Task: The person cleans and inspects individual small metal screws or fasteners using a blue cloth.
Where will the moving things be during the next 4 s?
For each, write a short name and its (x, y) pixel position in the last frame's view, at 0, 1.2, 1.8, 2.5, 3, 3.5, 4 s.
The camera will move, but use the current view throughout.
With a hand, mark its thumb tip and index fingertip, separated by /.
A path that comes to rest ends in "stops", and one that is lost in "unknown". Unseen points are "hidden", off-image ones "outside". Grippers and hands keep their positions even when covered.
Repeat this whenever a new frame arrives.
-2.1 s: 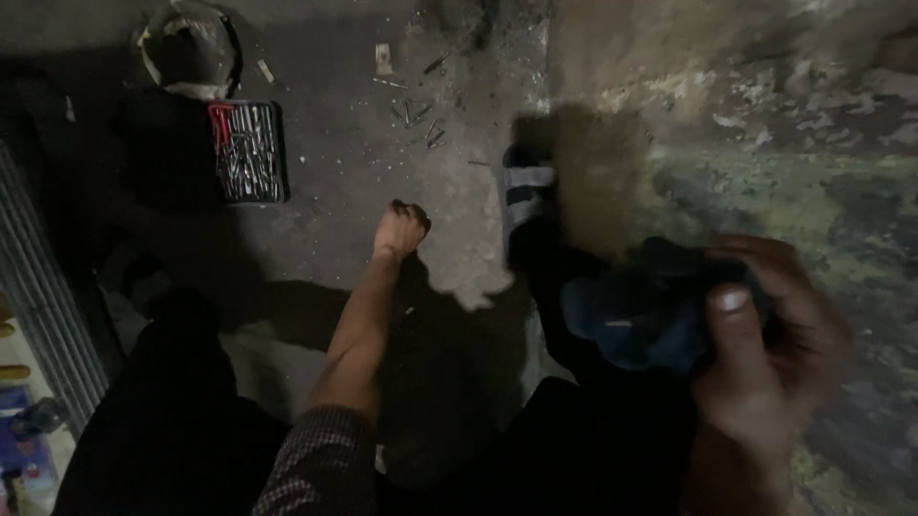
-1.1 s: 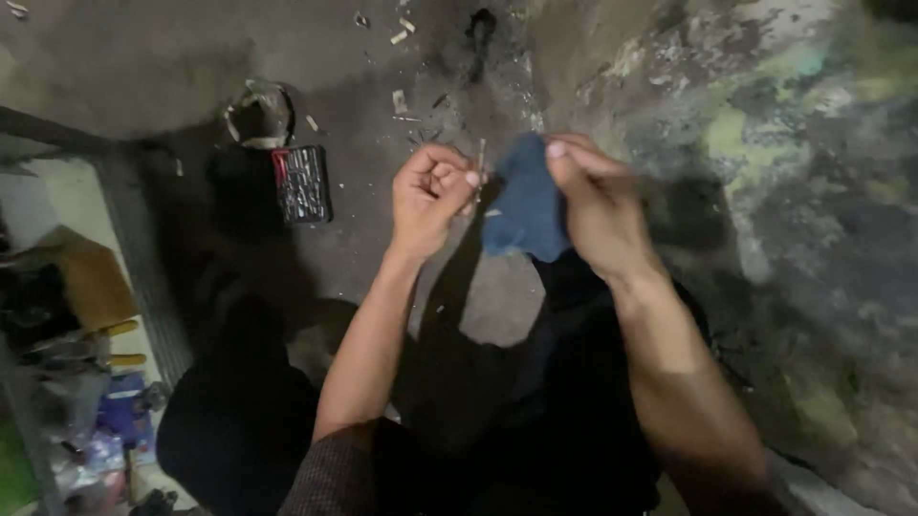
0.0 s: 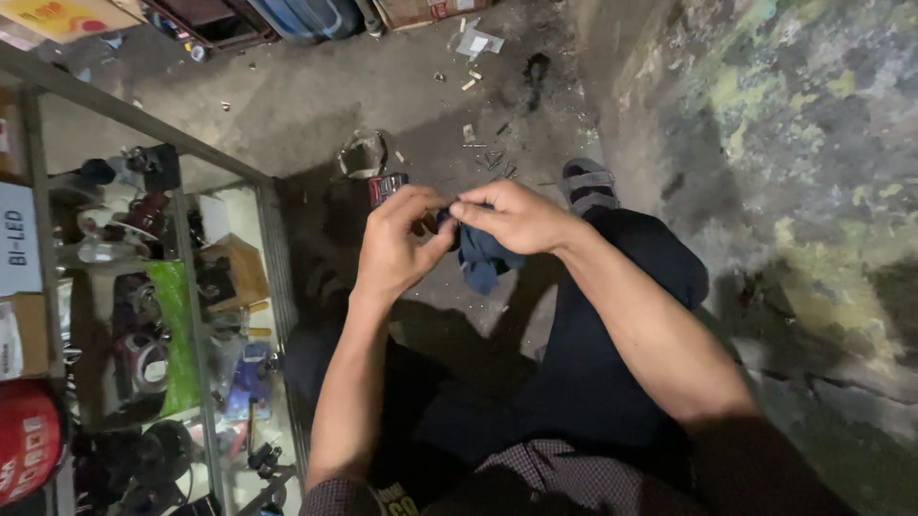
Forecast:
blue cloth: (485, 255) (486, 253) (484, 236) (473, 242) (474, 230) (505, 186) (546, 150)
thin metal bit: hidden (434, 226) (431, 197) (414, 190) (447, 215) (384, 217) (347, 218)
left hand: (453, 224)/(446, 202) (442, 232)/(432, 225) (413, 198)/(413, 204) (411, 195)/(417, 189) (446, 222)/(440, 216) (358, 204)/(360, 203) (351, 235)/(352, 235)
right hand: (457, 209)/(453, 221) (463, 232)/(454, 218) (472, 200)/(467, 185) (461, 207)/(455, 192) (462, 203)/(457, 187) (507, 154)/(510, 135) (550, 114)/(553, 99)

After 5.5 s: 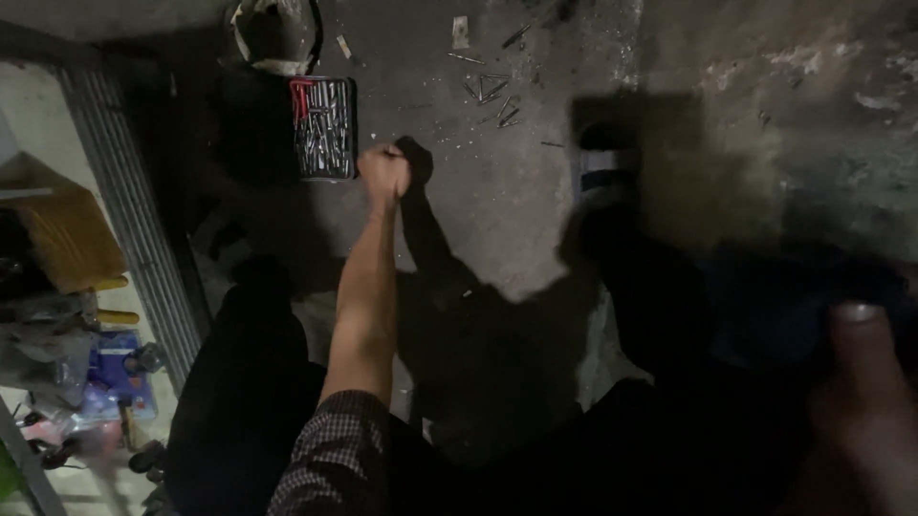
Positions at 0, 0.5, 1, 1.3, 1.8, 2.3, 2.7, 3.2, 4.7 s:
blue cloth: hidden hidden hidden (710, 307) (676, 415) outside (458, 461) (549, 460) (482, 501)
thin metal bit: hidden hidden (438, 71) (546, 97) hidden hidden hidden hidden (414, 441)
left hand: (390, 155)/(393, 153) (390, 117)/(393, 107) (415, 92)/(416, 79) (538, 131)/(540, 125) outside outside (374, 511)/(374, 498) (359, 497)/(352, 491) (414, 455)/(412, 432)

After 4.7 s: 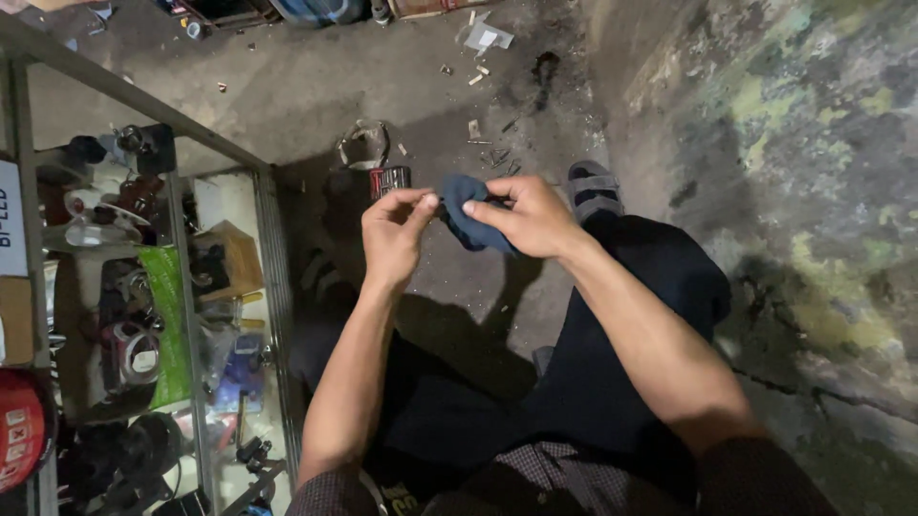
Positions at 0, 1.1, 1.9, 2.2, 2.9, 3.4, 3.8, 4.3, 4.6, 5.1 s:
blue cloth: (468, 212) (453, 230) (465, 209) (462, 208) (480, 188) (448, 245) (452, 239) (449, 230) (452, 234) (450, 226)
thin metal bit: (436, 198) hidden hidden (436, 202) (406, 196) (411, 196) (415, 196) stops
left hand: (436, 202)/(435, 197) (407, 190)/(425, 210) (407, 189)/(418, 184) (435, 208)/(428, 205) (402, 200)/(404, 195) (433, 216)/(436, 210) (420, 200)/(419, 200) (411, 193)/(412, 192) (419, 199)/(420, 191) (411, 195)/(414, 190)
right hand: (468, 211)/(465, 206) (454, 214)/(450, 212) (475, 184)/(463, 184) (469, 190)/(459, 180) (495, 171)/(479, 160) (447, 231)/(435, 220) (443, 224)/(439, 231) (445, 222)/(445, 220) (447, 222)/(449, 216) (448, 218)/(455, 209)

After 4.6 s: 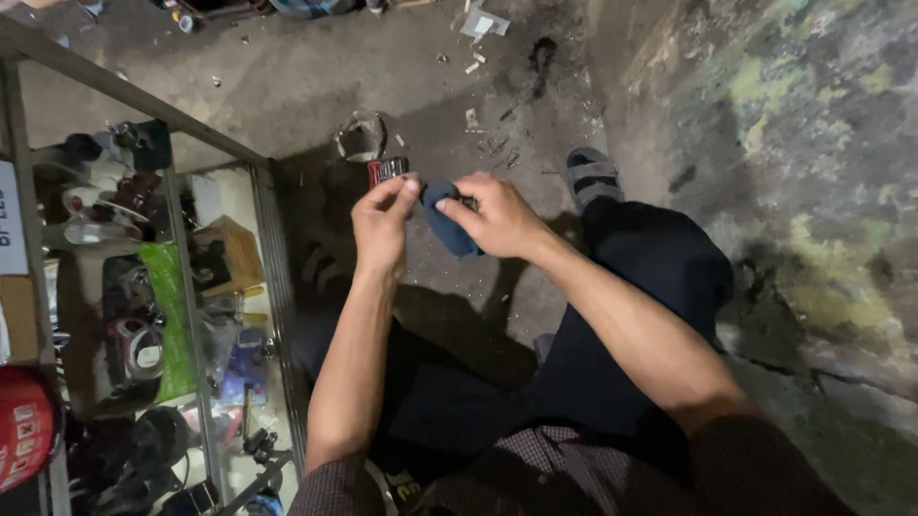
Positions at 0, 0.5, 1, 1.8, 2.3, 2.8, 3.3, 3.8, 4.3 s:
blue cloth: (449, 219) (446, 212) (470, 195) (460, 218) (454, 212) (463, 227) (456, 215) (458, 204) (461, 220)
thin metal bit: (416, 182) (416, 182) (429, 199) hidden hidden (433, 179) (429, 177) (426, 176) (422, 175)
left hand: (415, 185)/(416, 177) (406, 181)/(409, 176) (413, 195)/(417, 191) (428, 195)/(432, 187) (421, 183)/(424, 176) (427, 186)/(426, 178) (414, 183)/(418, 180) (368, 172)/(373, 162) (411, 180)/(410, 176)
right hand: (443, 207)/(445, 202) (444, 204)/(451, 194) (473, 180)/(461, 186) (450, 210)/(449, 217) (446, 207)/(452, 201) (450, 197)/(451, 205) (450, 200)/(444, 194) (457, 190)/(456, 171) (445, 200)/(437, 190)

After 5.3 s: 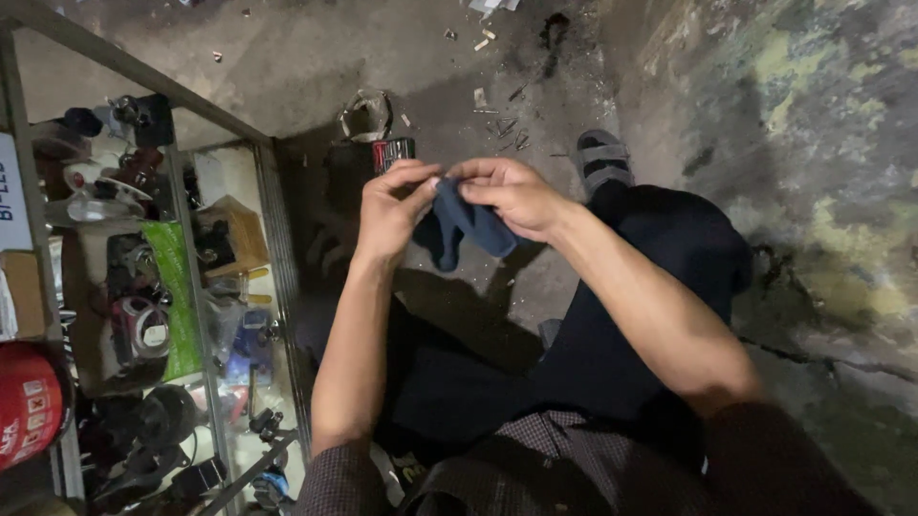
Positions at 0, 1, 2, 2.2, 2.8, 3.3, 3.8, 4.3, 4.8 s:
blue cloth: (462, 222) (468, 204) (458, 206) (460, 207) (461, 205) (455, 201) (468, 200) (495, 186) (478, 226)
thin metal bit: hidden (436, 160) hidden hidden hidden hidden (432, 164) (454, 171) (449, 173)
left hand: (436, 185)/(438, 172) (436, 167)/(439, 161) (387, 154)/(404, 154) (396, 157)/(408, 155) (400, 158)/(419, 154) (397, 157)/(415, 148) (434, 171)/(447, 160) (447, 175)/(457, 163) (456, 185)/(457, 177)
right hand: (467, 182)/(449, 176) (462, 178)/(448, 169) (370, 488)/(364, 436) outside/(364, 493) outside/(403, 513) (483, 266)/(489, 247) (452, 213)/(462, 182) (498, 161)/(492, 176) (518, 172)/(493, 183)

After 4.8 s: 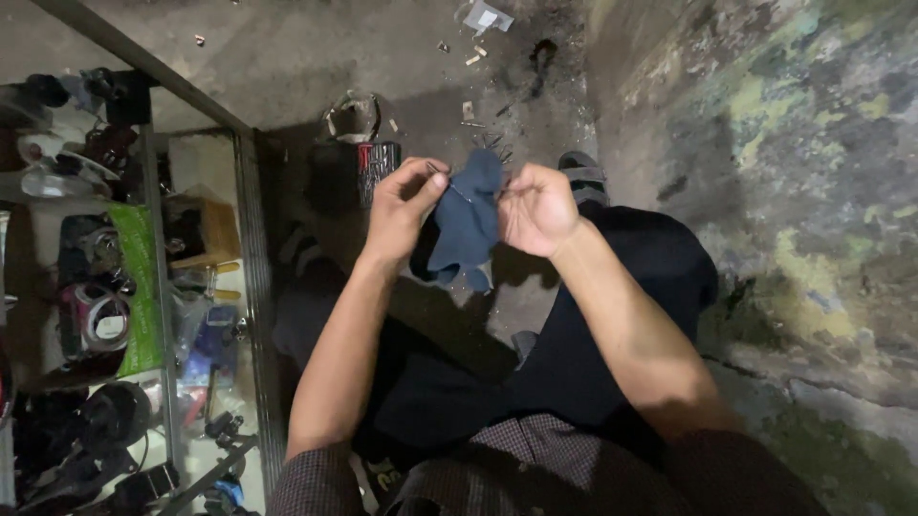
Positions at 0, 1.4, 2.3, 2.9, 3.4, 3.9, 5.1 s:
blue cloth: (463, 222) (474, 195) (482, 177) (479, 176) (470, 207) (466, 212) (464, 204)
thin metal bit: (439, 169) hidden (456, 190) (450, 187) hidden hidden hidden
left hand: (445, 181)/(446, 173) (435, 182)/(435, 170) (455, 189)/(451, 185) (442, 193)/(440, 177) (444, 192)/(441, 191) (433, 185)/(432, 184) (429, 176)/(428, 184)
right hand: (507, 174)/(482, 181) (476, 186)/(471, 178) (482, 182)/(481, 162) (487, 195)/(482, 172) (468, 206)/(463, 191) (476, 191)/(468, 173) (456, 206)/(457, 194)

